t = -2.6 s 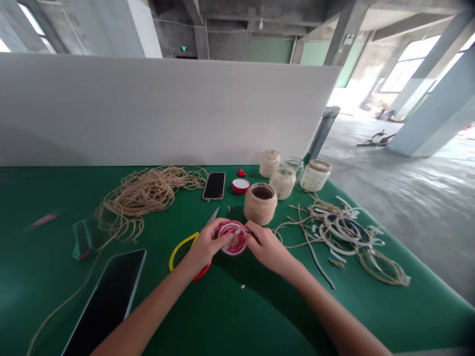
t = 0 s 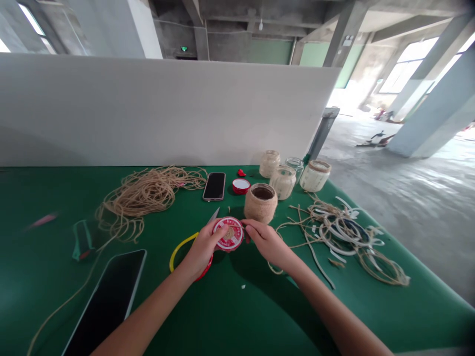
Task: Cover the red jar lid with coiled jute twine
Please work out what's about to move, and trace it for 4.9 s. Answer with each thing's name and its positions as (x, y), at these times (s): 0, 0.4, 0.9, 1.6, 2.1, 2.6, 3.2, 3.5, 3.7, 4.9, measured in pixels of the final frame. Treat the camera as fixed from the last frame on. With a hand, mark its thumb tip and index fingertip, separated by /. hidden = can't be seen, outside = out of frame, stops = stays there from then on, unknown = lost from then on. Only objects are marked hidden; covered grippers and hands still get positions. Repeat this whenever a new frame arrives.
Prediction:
red and white jar lid: (229, 234) (220, 227) (227, 236) (232, 240) (222, 229) (219, 231) (228, 233) (228, 238) (225, 233) (216, 228)
left hand: (230, 226)/(233, 220) (220, 220)/(223, 217) (227, 226)/(230, 223) (234, 233)/(233, 222) (223, 222)/(225, 217) (220, 223)/(219, 220) (230, 228)/(229, 220) (229, 228)/(230, 226) (226, 224)/(228, 222) (215, 220)/(215, 219)
right hand: (247, 226)/(236, 224) (244, 233)/(236, 237) (237, 237)/(233, 229) (240, 233)/(232, 232) (240, 234)/(235, 227) (232, 245)/(231, 235) (241, 229)/(233, 225) (241, 229)/(231, 223) (242, 229)/(232, 227) (237, 240)/(238, 255)

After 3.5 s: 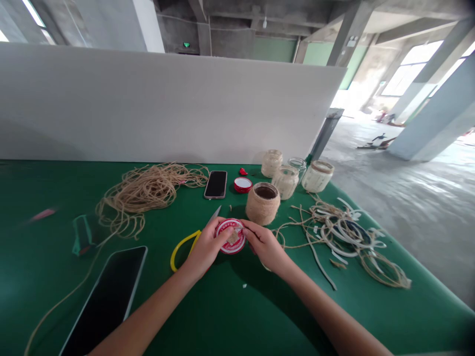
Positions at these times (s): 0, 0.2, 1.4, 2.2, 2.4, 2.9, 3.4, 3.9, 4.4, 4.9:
red and white jar lid: (231, 236) (227, 232) (218, 226) (233, 232) (231, 238) (230, 233) (224, 231) (228, 231) (229, 233) (224, 230)
left hand: (233, 227)/(233, 225) (229, 223)/(231, 221) (218, 219)/(218, 217) (231, 224)/(233, 218) (233, 227)/(234, 224) (229, 223)/(230, 221) (224, 220)/(223, 221) (227, 222)/(226, 219) (231, 225)/(233, 220) (225, 221)/(229, 220)
right hand: (245, 229)/(234, 222) (245, 228)/(234, 226) (240, 239)/(241, 254) (244, 228)/(236, 222) (243, 230)/(233, 226) (247, 227)/(243, 224) (242, 233)/(236, 229) (239, 236)/(236, 237) (244, 228)/(237, 220) (244, 230)/(238, 223)

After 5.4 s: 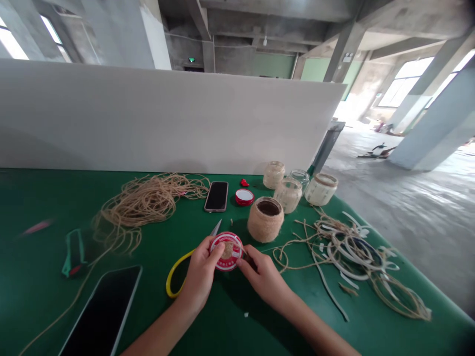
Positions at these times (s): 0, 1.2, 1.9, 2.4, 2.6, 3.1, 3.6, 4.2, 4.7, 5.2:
red and white jar lid: (227, 251) (222, 248) (236, 253) (227, 250) (225, 249) (228, 249) (237, 251) (230, 251) (225, 249) (233, 246)
strand of jute twine: (279, 252) (280, 254) (281, 252) (281, 253) (281, 252) (280, 256) (283, 254) (284, 253) (279, 265) (284, 259)
left hand: (224, 242)/(229, 240) (222, 239)/(222, 239) (237, 245)/(240, 245) (226, 239)/(230, 236) (225, 238)/(228, 236) (224, 239)/(230, 237) (230, 241)/(236, 242) (229, 242)/(230, 237) (224, 240)/(224, 237) (233, 245)/(233, 235)
right hand: (239, 260)/(238, 261) (241, 260)/(236, 250) (249, 246)/(243, 248) (248, 248)/(241, 245) (247, 251)/(239, 251) (242, 254)/(242, 263) (251, 244)/(244, 243) (252, 245)/(244, 242) (238, 262)/(237, 271) (246, 248)/(241, 247)

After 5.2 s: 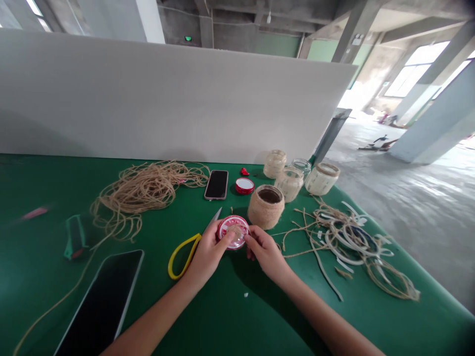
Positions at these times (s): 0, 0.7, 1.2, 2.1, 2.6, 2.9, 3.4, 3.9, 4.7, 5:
red and white jar lid: (233, 232) (230, 238) (225, 236) (238, 230) (234, 242) (228, 235) (231, 237) (235, 243) (229, 235) (231, 236)
left hand: (233, 231)/(233, 222) (230, 229)/(233, 225) (223, 226)/(227, 225) (236, 233)/(236, 231) (233, 232)/(234, 226) (226, 226)/(228, 221) (226, 228)/(227, 224) (234, 233)/(234, 230) (224, 227)/(223, 227) (224, 229)/(224, 229)
right hand: (246, 234)/(241, 233) (250, 233)/(240, 226) (247, 237)/(239, 233) (251, 229)/(245, 230) (249, 233)/(238, 230) (250, 233)/(242, 241) (243, 239)/(240, 247) (249, 233)/(239, 227) (242, 241)/(239, 244) (243, 238)/(240, 247)

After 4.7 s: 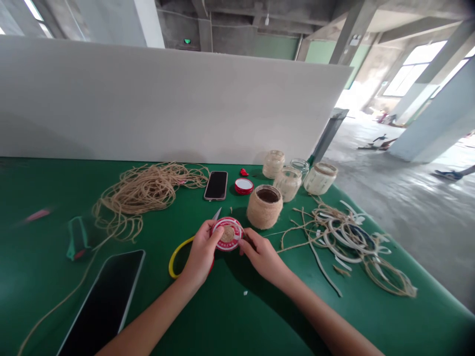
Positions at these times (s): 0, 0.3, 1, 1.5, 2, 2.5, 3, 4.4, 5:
red and white jar lid: (228, 234) (230, 235) (238, 242) (226, 232) (224, 237) (227, 240) (224, 238) (233, 245) (228, 240)
left hand: (222, 226)/(222, 227) (223, 229)/(223, 229) (238, 235)/(237, 229) (222, 225)/(224, 221) (221, 228)/(224, 228) (225, 229)/(227, 230) (220, 228)/(222, 228) (233, 232)/(236, 228) (224, 228)/(226, 224)
right hand: (241, 240)/(237, 243) (241, 237)/(239, 246) (249, 233)/(251, 243) (251, 232)/(245, 231) (249, 235)/(241, 235) (246, 242)/(234, 236) (242, 241)/(236, 248) (248, 231)/(240, 230) (245, 237)/(236, 232)

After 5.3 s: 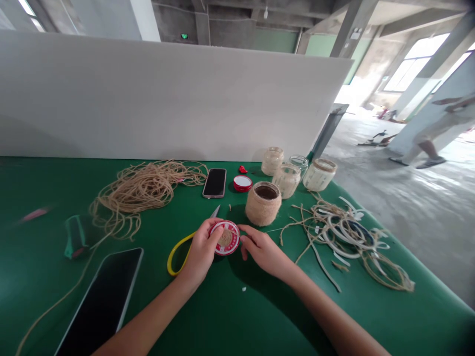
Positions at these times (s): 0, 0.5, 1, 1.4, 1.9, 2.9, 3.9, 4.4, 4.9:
left hand: (222, 226)/(223, 222) (226, 227)/(226, 219) (232, 231)/(234, 227) (220, 222)/(222, 220) (222, 225)/(225, 223) (227, 226)/(231, 226) (219, 223)/(223, 223) (228, 228)/(227, 217) (232, 230)/(236, 226)
right hand: (242, 236)/(233, 232) (237, 238)/(235, 240) (241, 238)/(232, 229) (241, 235)/(234, 240) (237, 239)/(232, 240) (242, 232)/(230, 227) (238, 237)/(235, 246) (243, 230)/(241, 237) (245, 230)/(234, 229)

